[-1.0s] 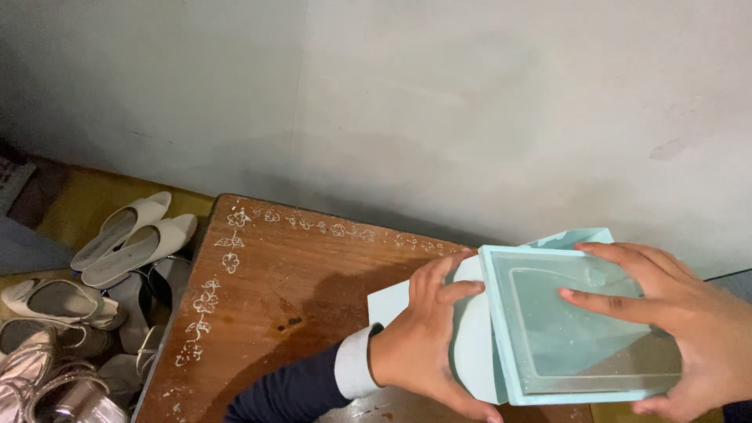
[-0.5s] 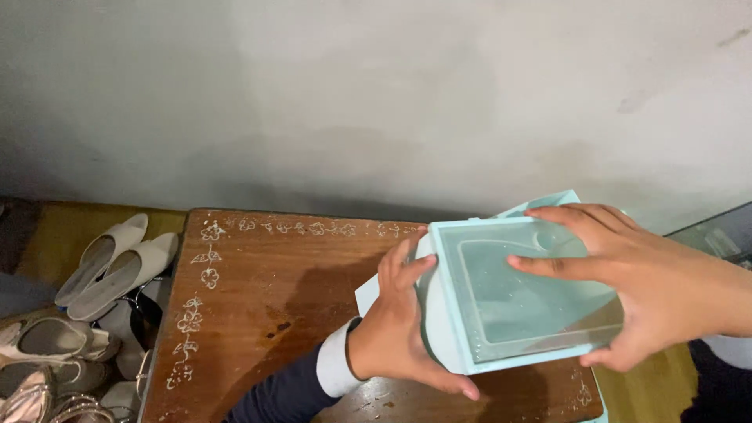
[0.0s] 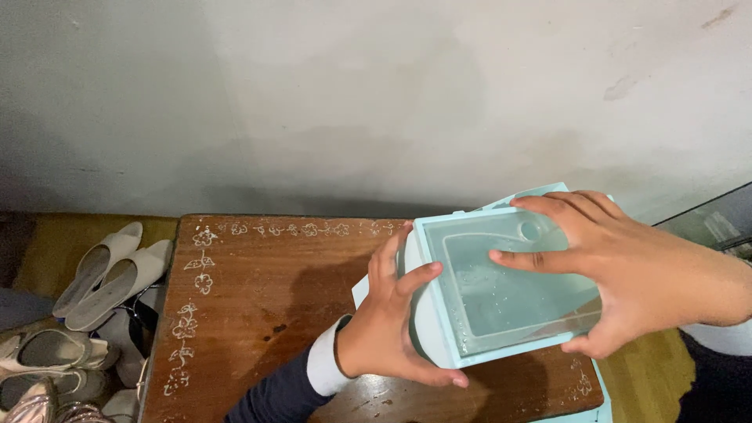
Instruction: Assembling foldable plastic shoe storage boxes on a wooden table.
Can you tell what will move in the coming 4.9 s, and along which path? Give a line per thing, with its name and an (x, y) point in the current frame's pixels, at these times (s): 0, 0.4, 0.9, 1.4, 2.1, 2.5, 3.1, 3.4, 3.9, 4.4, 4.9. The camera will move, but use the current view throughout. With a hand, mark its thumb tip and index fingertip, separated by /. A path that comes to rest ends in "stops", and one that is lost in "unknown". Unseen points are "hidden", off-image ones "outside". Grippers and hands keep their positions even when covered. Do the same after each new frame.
light blue plastic shoe box with clear door: (503, 286) (499, 282) (503, 281) (514, 291) (462, 292) (496, 305) (509, 308) (502, 304) stops
left hand: (459, 385)/(438, 265) (459, 373)/(438, 264) (464, 370)/(444, 288) (482, 366)/(507, 344) (502, 346)/(489, 263) outside/(532, 363) outside/(545, 367) outside/(555, 369) outside/(552, 378) outside/(550, 379) outside/(552, 381)
right hand: (578, 340)/(488, 260) (567, 333)/(483, 259) (569, 330)/(489, 264) (579, 346)/(520, 259) (530, 375)/(552, 291) (569, 354)/(561, 289) (585, 360)/(571, 334) (571, 356)/(559, 329) (568, 349)/(560, 331) (571, 350)/(557, 333) (569, 350)/(563, 328)

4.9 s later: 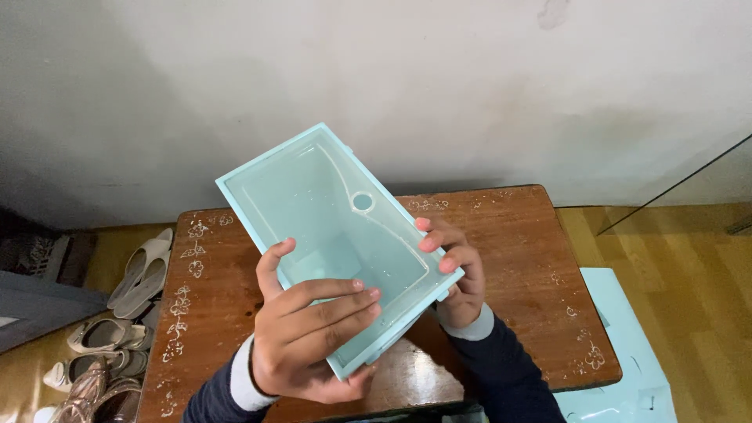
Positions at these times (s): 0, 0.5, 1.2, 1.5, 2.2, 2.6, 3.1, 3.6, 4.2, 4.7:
left hand: (369, 359)/(373, 314) (386, 345)/(367, 320) (381, 346)/(364, 326) (388, 338)/(370, 316) (393, 341)/(394, 317) (386, 344)/(393, 320) (379, 342)/(379, 333) (355, 376)/(364, 341) (360, 371)/(371, 343) (232, 293)/(293, 205)
right hand: (445, 290)/(439, 269) (446, 292)/(439, 272) (441, 301)/(441, 281) (442, 301)/(444, 281) (439, 308)/(446, 284) (442, 306)/(451, 284) (436, 312)/(442, 295) (450, 312)/(448, 288) (486, 305)/(455, 293) (507, 248)/(419, 204)

